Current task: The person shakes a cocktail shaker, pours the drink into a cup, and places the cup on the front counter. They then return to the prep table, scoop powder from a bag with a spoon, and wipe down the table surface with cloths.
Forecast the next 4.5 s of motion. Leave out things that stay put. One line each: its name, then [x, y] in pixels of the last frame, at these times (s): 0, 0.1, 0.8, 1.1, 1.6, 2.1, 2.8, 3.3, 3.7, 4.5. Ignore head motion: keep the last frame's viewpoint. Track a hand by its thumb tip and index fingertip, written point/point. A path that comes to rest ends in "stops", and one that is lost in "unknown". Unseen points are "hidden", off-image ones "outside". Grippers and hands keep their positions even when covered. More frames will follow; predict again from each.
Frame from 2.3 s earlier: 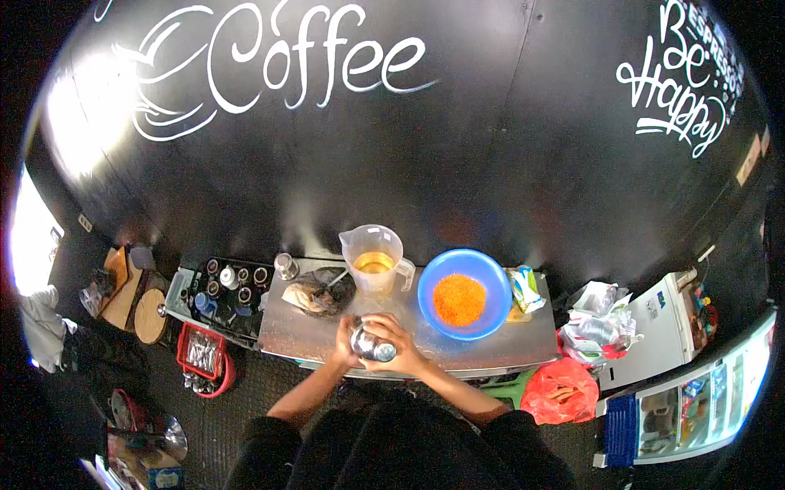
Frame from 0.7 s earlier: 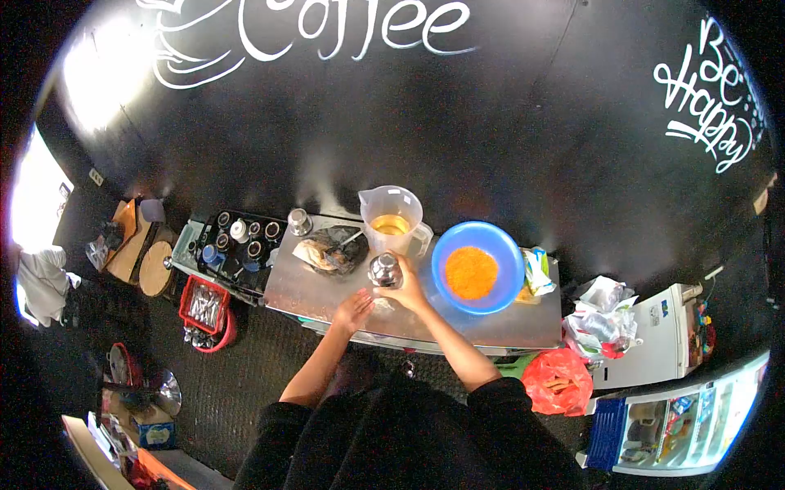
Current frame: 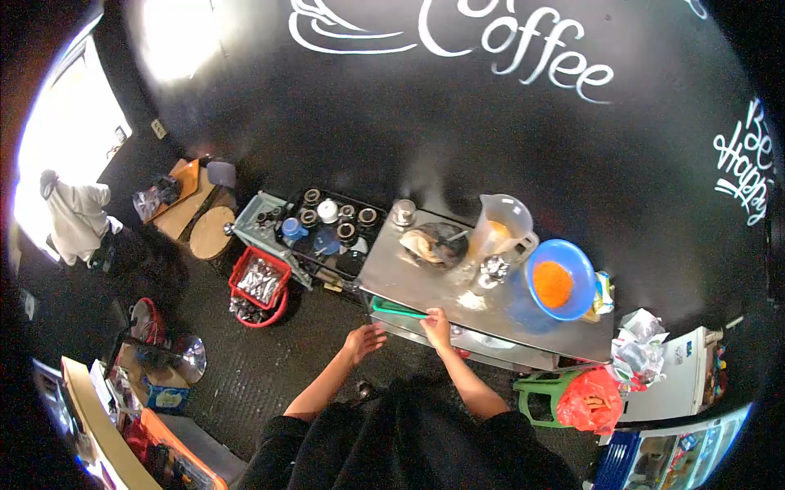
black cup with white interior: hidden hidden hidden [342, 208] [342, 208] [347, 212] [329, 196] [347, 246] [398, 305] [448, 290]
left hand: [370, 325]/[380, 324] [355, 329]/[366, 329] [301, 298]/[304, 299] [294, 246]/[296, 243] [303, 269]/[305, 258] [304, 270]/[303, 257] [310, 216]/[317, 223] [324, 255]/[326, 252] [374, 300]/[376, 304] [433, 289]/[430, 295]
right hand: [418, 320]/[428, 310] [407, 322]/[414, 312] [326, 286]/[331, 279] [332, 239]/[340, 237] [340, 221]/[349, 208] [339, 225]/[342, 208] [317, 203]/[340, 174] [331, 264]/[368, 228] [380, 318]/[421, 293] [483, 296]/[513, 281]

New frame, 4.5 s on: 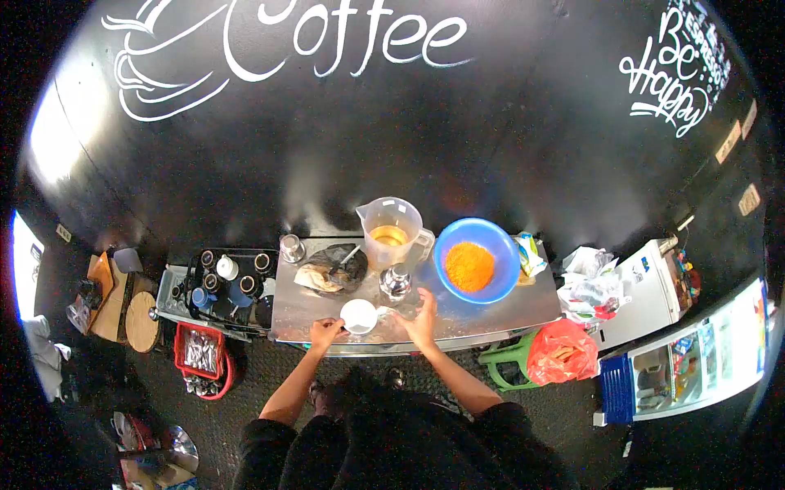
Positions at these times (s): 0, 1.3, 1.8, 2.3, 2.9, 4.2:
steel cocktail shaker body: [395, 287] [422, 281] [423, 281] [426, 279] [420, 286] [388, 309]
steel cocktail shaker lid: [396, 276] [412, 248] [417, 251] [412, 250] [369, 241] [328, 310]
left hand: [342, 321]/[342, 327] [427, 285]/[428, 248] [435, 275]/[417, 247] [435, 257]/[412, 245] [371, 228]/[378, 236] [313, 297]/[332, 304]
right hand: [392, 314]/[419, 289] [404, 303]/[437, 252] [397, 298]/[434, 262] [413, 284]/[443, 265] [404, 299]/[443, 276] [392, 327]/[386, 290]

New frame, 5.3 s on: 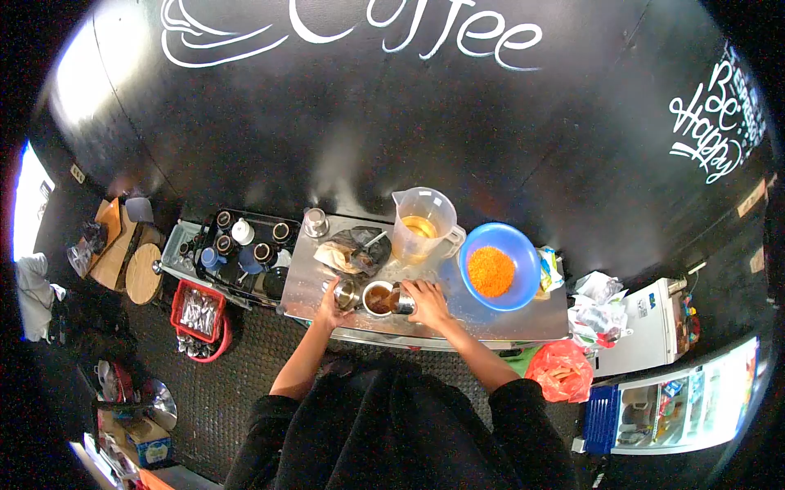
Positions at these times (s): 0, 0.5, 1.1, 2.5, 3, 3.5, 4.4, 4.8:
steel cocktail shaker body: [402, 299] [403, 298] [405, 297] [395, 297] [400, 287] [409, 287] [431, 280] [430, 284]
steel cocktail shaker lid: [347, 294] [349, 295] [350, 297] [348, 297] [335, 288] [389, 262] [434, 255] [436, 270]
left hand: [337, 277]/[351, 285] [339, 280]/[352, 287] [339, 280]/[353, 289] [341, 282]/[354, 291] [322, 274]/[338, 281] [398, 267]/[390, 265] [431, 282]/[415, 233] [364, 294]/[358, 288]
right hand: [410, 317]/[404, 281] [412, 314]/[402, 281] [415, 311]/[402, 280] [409, 310]/[383, 281] [401, 310]/[407, 267] [399, 308]/[422, 269] [411, 292]/[442, 267] [414, 293]/[446, 274]

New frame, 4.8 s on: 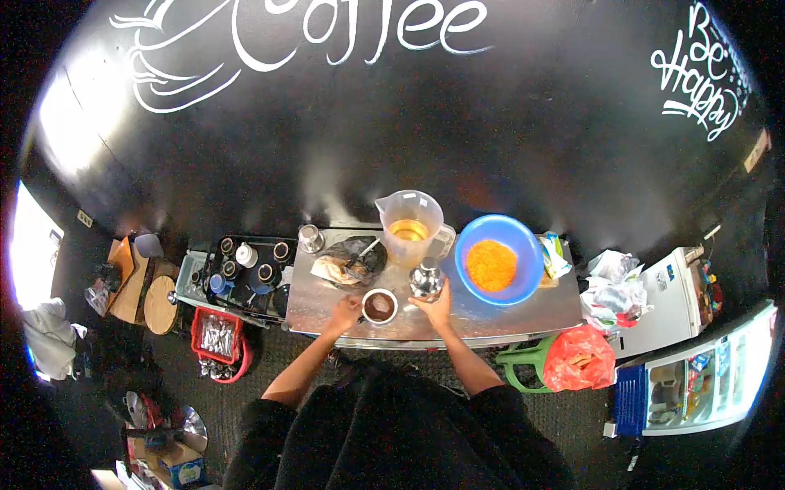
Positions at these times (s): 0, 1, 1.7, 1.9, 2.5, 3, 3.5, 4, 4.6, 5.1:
black cup with white interior: [379, 306] [379, 306] [371, 307] [360, 310] [266, 364] [178, 456] outside hidden hidden hidden
left hand: [363, 303]/[358, 297] [365, 320]/[361, 319] [356, 323]/[356, 323] [344, 329]/[346, 330] [261, 388]/[260, 381] [192, 476]/[190, 470] outside unknown
right hand: [410, 298]/[441, 274] [378, 326]/[385, 282] [370, 327]/[373, 287] [361, 331]/[361, 289] [277, 387]/[253, 344] [193, 473]/[161, 449] outside unknown

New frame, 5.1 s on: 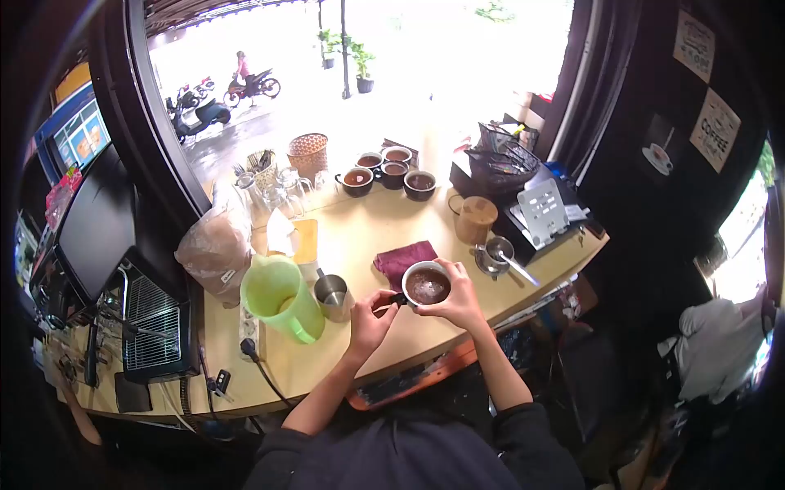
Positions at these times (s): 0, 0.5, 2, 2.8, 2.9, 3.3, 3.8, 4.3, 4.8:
black cup with white interior: [427, 285] [412, 228] [381, 188] [383, 192] [383, 192] [383, 192] [383, 192] hidden hidden
maroon cloth: [402, 261] [402, 261] [402, 261] [438, 266] [439, 273] [477, 410] outside hidden hidden
left hand: [396, 304]/[395, 294] [393, 243]/[390, 239] [403, 244]/[389, 229] [427, 255]/[430, 247] [427, 267]/[433, 257] [475, 404]/[483, 399] outside unknown
right hand: [419, 309]/[438, 261] [408, 247]/[417, 211] [377, 203]/[389, 171] [445, 259]/[441, 249] [451, 276]/[449, 265] [463, 407]/[487, 405] outside unknown

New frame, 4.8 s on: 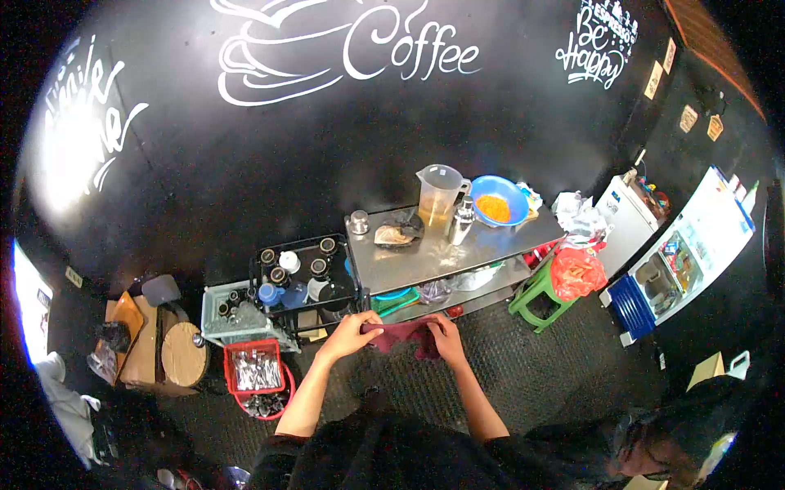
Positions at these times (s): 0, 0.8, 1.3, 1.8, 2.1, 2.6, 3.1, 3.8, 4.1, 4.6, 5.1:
maroon cloth: [404, 337] [411, 249] [412, 244] stops
metal spoon: hidden [410, 214] [410, 214] [412, 220] [417, 220] [419, 232] [427, 258] [429, 222] [415, 194] [414, 193] [419, 176]
black plastic bag of powder: [399, 232] [399, 232] [399, 232] [398, 231] [400, 225] [409, 206] [406, 205] [404, 203] [402, 205] [400, 208] [409, 202]
left hand: [382, 331]/[379, 327] [394, 279]/[393, 274] [396, 259]/[387, 253] [380, 242]/[377, 246] [385, 232]/[381, 237] [389, 204]/[382, 202] [386, 196]/[377, 194] [385, 199]/[379, 198] [390, 202]/[385, 201] [386, 206]/[380, 207] [404, 195]/[396, 184]
right hand: [427, 324]/[426, 317] [431, 271]/[424, 265] [418, 219]/[407, 210] [421, 213]/[421, 214] [426, 223]/[429, 223] [431, 237]/[431, 233] [444, 264]/[442, 258] [431, 223]/[433, 222] [413, 208]/[420, 204] [412, 211]/[418, 212] [416, 194]/[417, 194]

